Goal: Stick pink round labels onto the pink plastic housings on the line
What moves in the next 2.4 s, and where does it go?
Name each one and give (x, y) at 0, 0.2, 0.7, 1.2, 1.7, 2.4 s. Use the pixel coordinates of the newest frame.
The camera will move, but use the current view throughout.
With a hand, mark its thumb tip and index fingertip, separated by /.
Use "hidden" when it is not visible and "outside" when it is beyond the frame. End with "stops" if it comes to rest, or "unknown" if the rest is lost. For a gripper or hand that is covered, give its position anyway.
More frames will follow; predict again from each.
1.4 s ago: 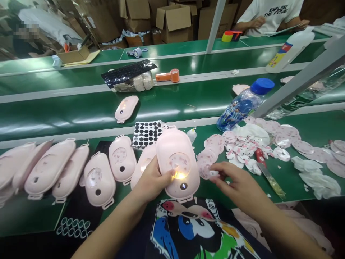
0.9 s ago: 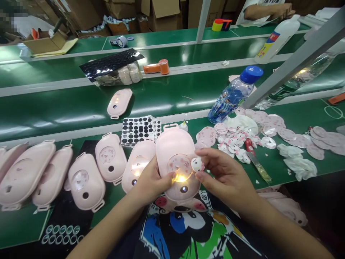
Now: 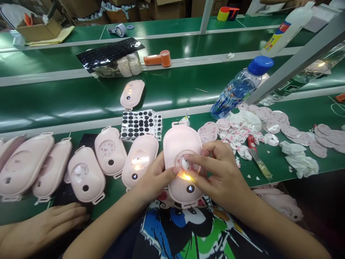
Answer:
left hand: (180, 166)/(182, 152) (183, 166)/(181, 151) (184, 166)/(180, 155) (186, 169)/(180, 152) (191, 167)/(183, 153) (184, 164)/(177, 148)
right hand: (190, 169)/(185, 160) (190, 171)/(190, 151) (194, 169)/(206, 134) (196, 168)/(208, 133) stops

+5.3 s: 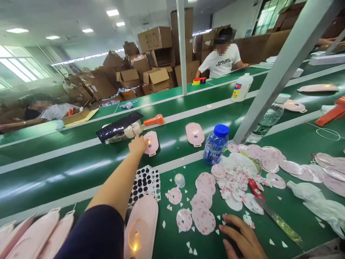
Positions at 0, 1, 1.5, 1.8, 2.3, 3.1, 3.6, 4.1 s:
pink plastic housing: (151, 143) (145, 175) stops
pink plastic housing: (141, 229) (147, 237) (154, 233) (160, 233) (157, 237) (122, 234) (123, 234) (126, 226)
pink round label: (184, 219) (184, 219) (186, 223) (156, 240) (155, 245) (119, 238) (122, 238) (125, 228)
left hand: (153, 134)/(151, 137) (147, 239)/(138, 229) (137, 241)/(136, 219) outside/(143, 218) (152, 250)/(148, 221) (123, 234)/(115, 217) (127, 234)/(117, 213) (129, 230)/(121, 208)

